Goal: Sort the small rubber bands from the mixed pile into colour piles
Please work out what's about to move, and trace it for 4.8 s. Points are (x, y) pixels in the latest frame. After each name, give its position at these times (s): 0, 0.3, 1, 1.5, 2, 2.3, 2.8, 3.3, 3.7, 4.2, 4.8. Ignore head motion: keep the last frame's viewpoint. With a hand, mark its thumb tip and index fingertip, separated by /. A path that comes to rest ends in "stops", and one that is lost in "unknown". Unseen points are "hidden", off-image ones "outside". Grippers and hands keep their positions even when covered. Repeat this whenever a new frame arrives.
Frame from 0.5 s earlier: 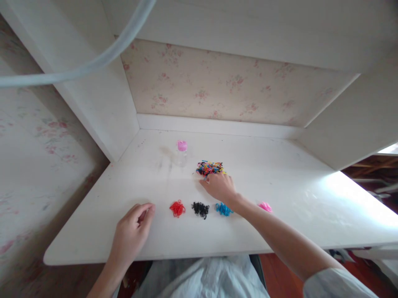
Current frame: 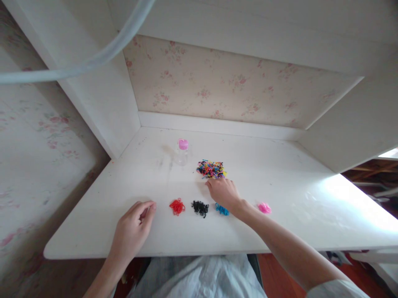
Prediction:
red rubber band: (206, 183) (193, 193) (184, 205) hidden hidden hidden hidden hidden hidden hidden hidden
blue rubber band: hidden hidden hidden hidden (206, 175) (212, 183) (229, 207) hidden hidden hidden hidden
pink rubber band: hidden hidden hidden hidden hidden hidden hidden hidden hidden (223, 176) (268, 192)
left hand: (154, 208)/(155, 207) (156, 209)/(156, 207) (157, 207)/(157, 207) (201, 184)/(200, 185) (206, 177)/(204, 179) (211, 184)/(209, 186) (229, 207)/(223, 212) (177, 193)/(175, 194) (151, 202)/(149, 202) (151, 202)/(151, 203) (155, 202)/(153, 202)
right hand: (208, 182)/(211, 186) (198, 194)/(199, 200) (194, 211)/(191, 212) (278, 215)/(274, 213) (276, 213)/(270, 210) (273, 214)/(268, 209) (272, 214)/(267, 209) (261, 204)/(255, 203) (225, 183)/(222, 183) (226, 178)/(224, 180) (272, 196)/(268, 194)

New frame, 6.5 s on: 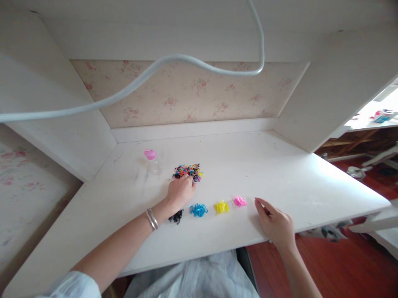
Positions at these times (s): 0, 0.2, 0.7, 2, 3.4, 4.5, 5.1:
blue rubber band: hidden (191, 179) (193, 203) hidden hidden hidden hidden
yellow rubber band: hidden hidden hidden hidden (193, 170) (212, 207) hidden
left hand: (195, 184)/(192, 184) (192, 182)/(191, 184) (190, 204)/(189, 208) (120, 226)/(122, 226) (126, 228)/(128, 227) (134, 223)/(135, 223) (193, 186)/(193, 185)
right hand: (257, 204)/(256, 201) (257, 204)/(256, 201) (257, 204)/(256, 201) (198, 182)/(198, 183) (198, 173)/(200, 178) (212, 211)/(210, 214) (245, 202)/(246, 201)

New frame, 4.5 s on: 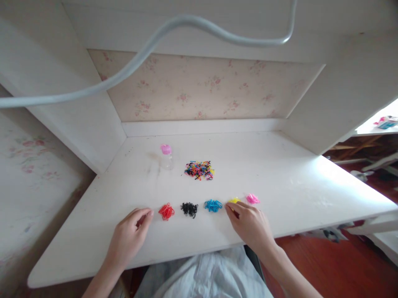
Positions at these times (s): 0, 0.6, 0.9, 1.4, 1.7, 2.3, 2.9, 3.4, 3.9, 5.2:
black rubber band: hidden hidden hidden (199, 192) (193, 205) hidden hidden hidden hidden hidden
red rubber band: hidden hidden hidden hidden hidden hidden hidden (206, 174) (168, 208) hidden
left hand: (153, 214)/(154, 214) (208, 181)/(207, 181) (211, 178)/(210, 179) (197, 189)/(199, 191) (189, 203)/(190, 208) (172, 202)/(177, 200) (148, 213)/(151, 211) (148, 213)/(152, 211) (148, 212)/(151, 210) (195, 174)/(193, 173)
right hand: (230, 206)/(226, 209) (262, 199)/(260, 198) (261, 200)/(258, 200) (260, 200)/(257, 199) (258, 200)/(256, 200) (251, 196)/(249, 195) (201, 180)/(203, 182) (208, 176)/(209, 180) (174, 212)/(177, 217) (240, 211)/(235, 209)

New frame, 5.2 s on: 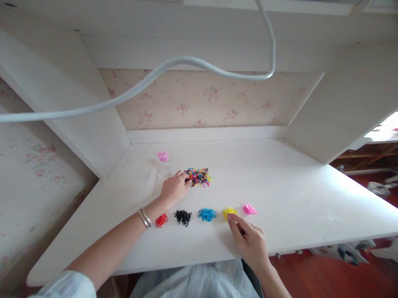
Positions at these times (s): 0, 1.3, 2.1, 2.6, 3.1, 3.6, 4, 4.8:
red rubber band: hidden (183, 178) (169, 196) (155, 214) hidden hidden hidden hidden
black rubber band: hidden hidden hidden hidden hidden hidden (192, 182) (186, 214)
left hand: (190, 181)/(189, 180) (182, 178)/(183, 182) (166, 194)/(167, 197) (151, 218)/(153, 215) (149, 220)/(151, 220) (142, 217)/(143, 220) stops
right hand: (231, 221)/(227, 218) (230, 224)/(225, 220) (229, 224)/(225, 220) (227, 224)/(224, 220) (221, 210)/(219, 208) (192, 188)/(196, 189) (192, 184)/(197, 188) (189, 217)/(188, 217)

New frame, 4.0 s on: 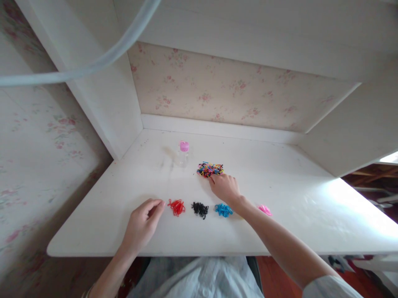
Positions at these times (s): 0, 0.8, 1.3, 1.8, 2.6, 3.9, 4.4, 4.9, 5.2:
black rubber band: (210, 176) (207, 207) hidden hidden hidden hidden hidden hidden hidden
left hand: (164, 205)/(165, 207) (165, 205)/(166, 207) (166, 205)/(167, 207) (187, 200)/(186, 203) (214, 177)/(209, 178) (249, 200)/(243, 203) (245, 204)/(243, 208) (197, 192)/(197, 193) (153, 204)/(153, 202)
right hand: (211, 178)/(214, 183) (213, 211)/(209, 210) (209, 216)/(207, 213) (234, 224)/(229, 222) (241, 227)/(237, 225) (241, 228)/(237, 226) (241, 228)/(236, 226) (248, 213)/(243, 222) (237, 179)/(233, 181)

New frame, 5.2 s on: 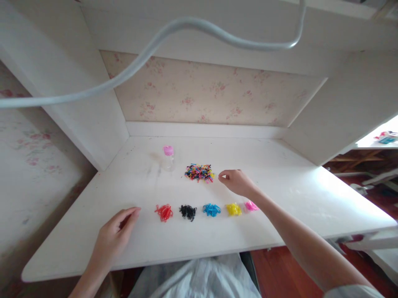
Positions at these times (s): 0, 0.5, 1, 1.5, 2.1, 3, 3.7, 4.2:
yellow rubber band: hidden (212, 173) (215, 172) (215, 174) (229, 188) hidden hidden hidden
left hand: (137, 213)/(138, 211) (135, 214)/(137, 212) (139, 215)/(140, 212) (140, 216)/(141, 213) (142, 216)/(143, 212) (146, 212)/(147, 209) (194, 180)/(192, 181) (190, 178)/(190, 179)
right hand: (221, 179)/(219, 180) (214, 173)/(214, 177) (220, 174)/(219, 176) (219, 175)/(218, 175) (232, 186)/(229, 190) (238, 189)/(232, 191) (252, 217)/(247, 211) (251, 218)/(246, 212)

